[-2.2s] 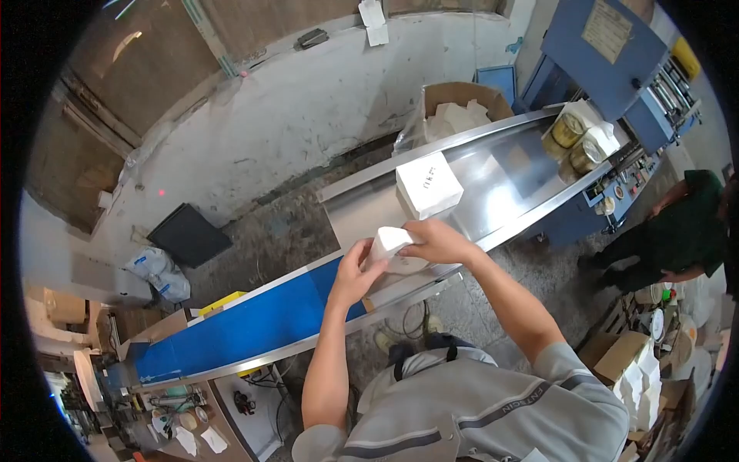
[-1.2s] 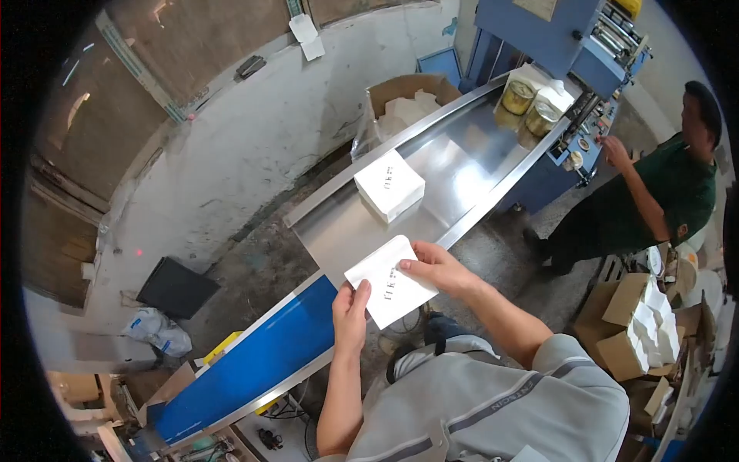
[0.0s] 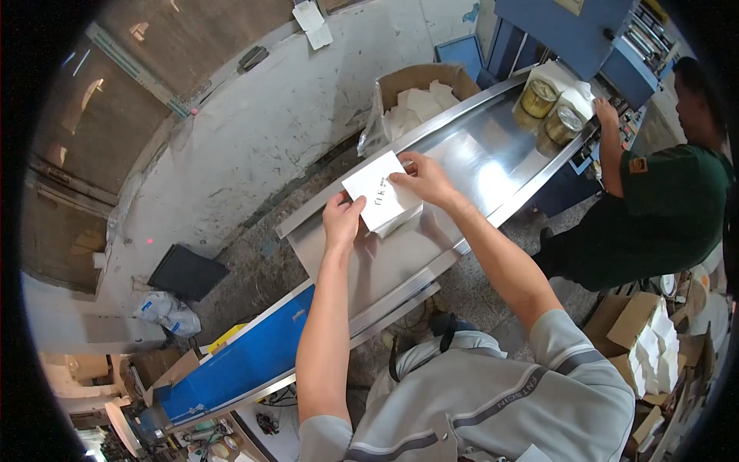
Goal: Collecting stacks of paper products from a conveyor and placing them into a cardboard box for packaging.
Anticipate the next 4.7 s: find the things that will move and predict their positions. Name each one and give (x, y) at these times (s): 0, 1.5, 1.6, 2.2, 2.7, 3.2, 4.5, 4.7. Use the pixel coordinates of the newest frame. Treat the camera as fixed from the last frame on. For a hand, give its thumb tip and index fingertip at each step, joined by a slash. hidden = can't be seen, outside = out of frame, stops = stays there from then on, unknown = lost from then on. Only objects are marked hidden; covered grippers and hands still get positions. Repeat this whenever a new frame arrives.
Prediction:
stack of white printed napkins: (381, 189) (443, 162) (443, 161) (438, 150) (391, 179) (371, 244) (295, 361) (224, 438)
left hand: (365, 197)/(353, 191) (392, 198)/(378, 192) (392, 198)/(378, 189) (393, 195)/(382, 187) (367, 225)/(365, 211) (363, 255)/(383, 232) (351, 359)/(324, 334) (322, 377)/(305, 360)
right hand: (396, 178)/(404, 160) (418, 217)/(422, 184) (417, 227)/(421, 180) (409, 195)/(419, 178) (398, 232)/(396, 205) (419, 213)/(408, 199) (354, 317)/(347, 277) (323, 346)/(321, 311)

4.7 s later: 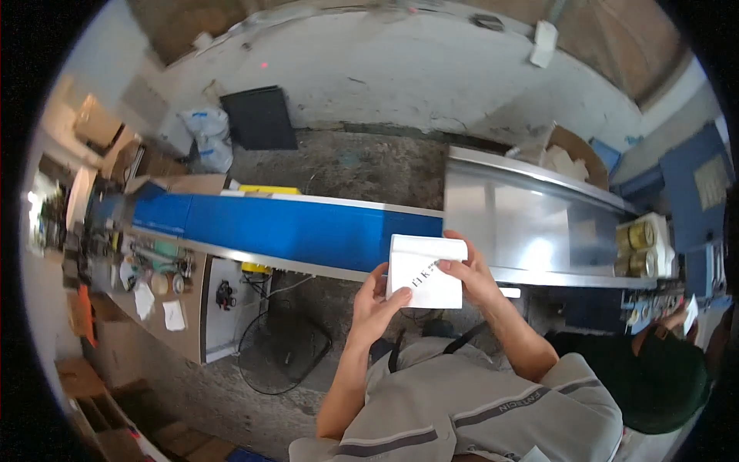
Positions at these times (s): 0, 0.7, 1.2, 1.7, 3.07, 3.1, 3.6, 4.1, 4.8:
stack of white printed napkins: (426, 273) (251, 293) (190, 215) (186, 223) (124, 213) stops
left hand: (413, 291)/(395, 264) (209, 329)/(207, 314) (222, 338)/(225, 339) (217, 319)/(221, 321) (296, 354)/(296, 343) (301, 354)/(301, 342) (321, 371)/(320, 360) (275, 439)/(277, 432) (204, 444)/(207, 439)
right hand: (445, 263)/(448, 236) (214, 298)/(220, 263) (167, 208)/(175, 202) (166, 210)/(180, 205) (251, 277)/(249, 277) (258, 279)/(256, 279) (298, 313)/(295, 313) (235, 404)/(233, 405) (186, 419)/(186, 420)

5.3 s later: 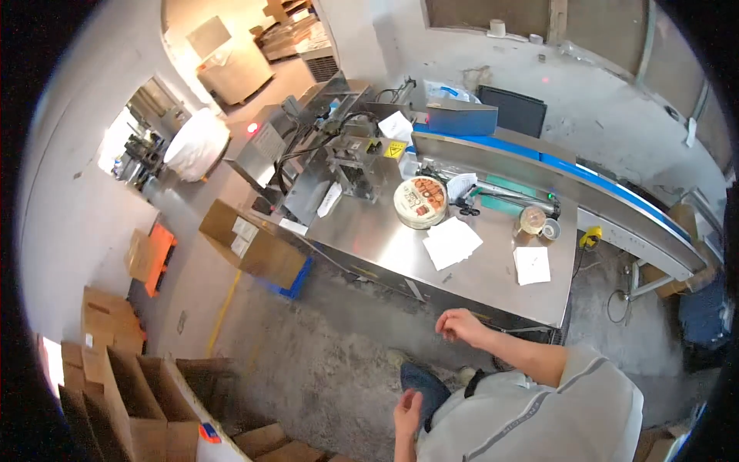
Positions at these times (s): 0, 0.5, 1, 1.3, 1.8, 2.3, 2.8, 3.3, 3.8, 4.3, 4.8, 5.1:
stack of white printed napkins: (396, 127) (396, 127) (398, 132) (398, 138) (394, 140) (407, 79) (384, 172) (350, 201) (332, 215) (338, 210) (312, 208) (315, 219)
left hand: (422, 395)/(418, 392) (334, 322)/(335, 320) (332, 318)/(333, 320) (333, 301)/(333, 305) (336, 281)/(336, 285) (341, 263)/(341, 265) (358, 165)/(372, 173) (332, 199)/(349, 197) (327, 226)/(336, 214) (333, 220)/(338, 213) (307, 211)/(317, 206) (249, 208)/(256, 206)
right hand: (449, 326)/(444, 332) (436, 184)/(436, 189) (406, 127)/(422, 133) (400, 139)/(415, 146) (398, 142)/(409, 146) (416, 90)/(429, 76) (396, 177)/(401, 179) (406, 182)/(389, 193) (347, 209)/(360, 200) (345, 200)/(370, 196) (326, 213)/(348, 202) (332, 214)/(352, 214)

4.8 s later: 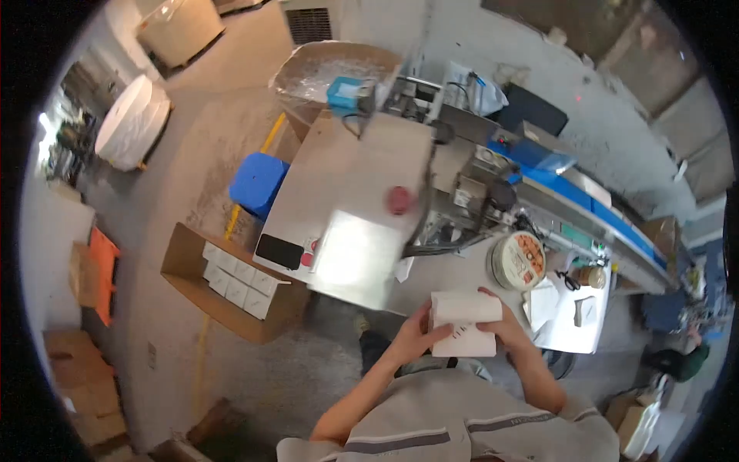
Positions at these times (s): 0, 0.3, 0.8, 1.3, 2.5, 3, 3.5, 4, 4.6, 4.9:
stack of white printed napkins: (464, 323) (475, 336) (470, 342) (471, 342) (476, 416) outside outside (586, 460) (631, 440) (644, 431)
left hand: (450, 325)/(445, 303) (342, 336)/(351, 327) (318, 245)/(328, 227) (323, 249)/(332, 226) (470, 378)/(474, 383) (517, 458)/(515, 448) outside (591, 454)/(590, 444) (638, 426)/(630, 432) (648, 426)/(642, 425)
right hand: (482, 327)/(483, 292) (495, 330)/(496, 313) (491, 340)/(494, 324) (489, 338)/(496, 323) (491, 433)/(494, 410) outside outside outside (629, 448)/(627, 445) (643, 437)/(638, 439)

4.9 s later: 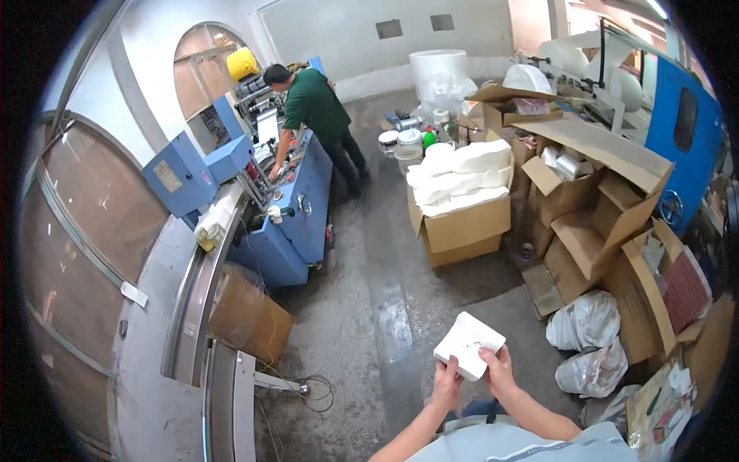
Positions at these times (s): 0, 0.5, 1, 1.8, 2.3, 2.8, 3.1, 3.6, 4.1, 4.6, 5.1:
stack of white printed napkins: (469, 345) (399, 240) (381, 185) (346, 145) (335, 136) (320, 142) (300, 153) (273, 200) (241, 288) (208, 382) outside
left hand: (455, 357)/(456, 351) (401, 273)/(396, 275) (383, 216)/(377, 223) (355, 165)/(355, 172) (313, 159)/(327, 169) (325, 159)/(318, 167) (313, 177)/(304, 186) (294, 223)/(287, 242) (269, 300)/(271, 324) (281, 396)/(290, 405) outside
right hand: (485, 352)/(493, 340) (416, 267)/(427, 263) (399, 207)/(405, 215) (364, 159)/(373, 163) (343, 151)/(342, 157) (329, 153)/(329, 159) (313, 159)/(310, 172) (287, 213)/(283, 221) (251, 294)/(251, 309) (224, 380)/(226, 385) (182, 459)/(185, 459)

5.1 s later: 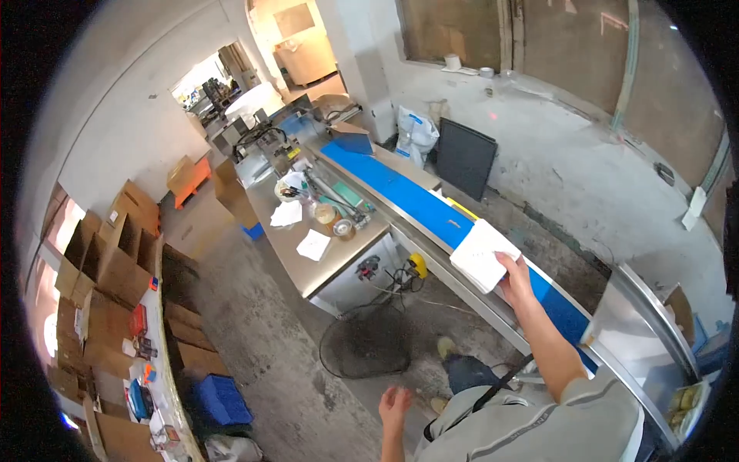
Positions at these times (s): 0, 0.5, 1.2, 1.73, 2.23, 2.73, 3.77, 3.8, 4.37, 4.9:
stack of white printed napkins: (485, 255) (379, 172) (362, 163) (360, 167) (338, 145) (338, 145) hidden hidden hidden hidden
left hand: (407, 392)/(401, 387) (374, 360)/(372, 365) (364, 324)/(363, 331) (366, 317)/(365, 325) (369, 321)/(367, 327) (373, 338)/(371, 342) (423, 396)/(420, 393) (423, 397)/(420, 394) (544, 445)/(542, 439) (659, 432)/(657, 428)
right hand: (503, 254)/(505, 248) (390, 174)/(398, 179) (370, 166)/(377, 171) (371, 169)/(382, 178) (380, 180)/(378, 179) (387, 181)/(386, 178) (476, 348)/(474, 348) (470, 355)/(467, 356) (579, 450)/(578, 450) outside

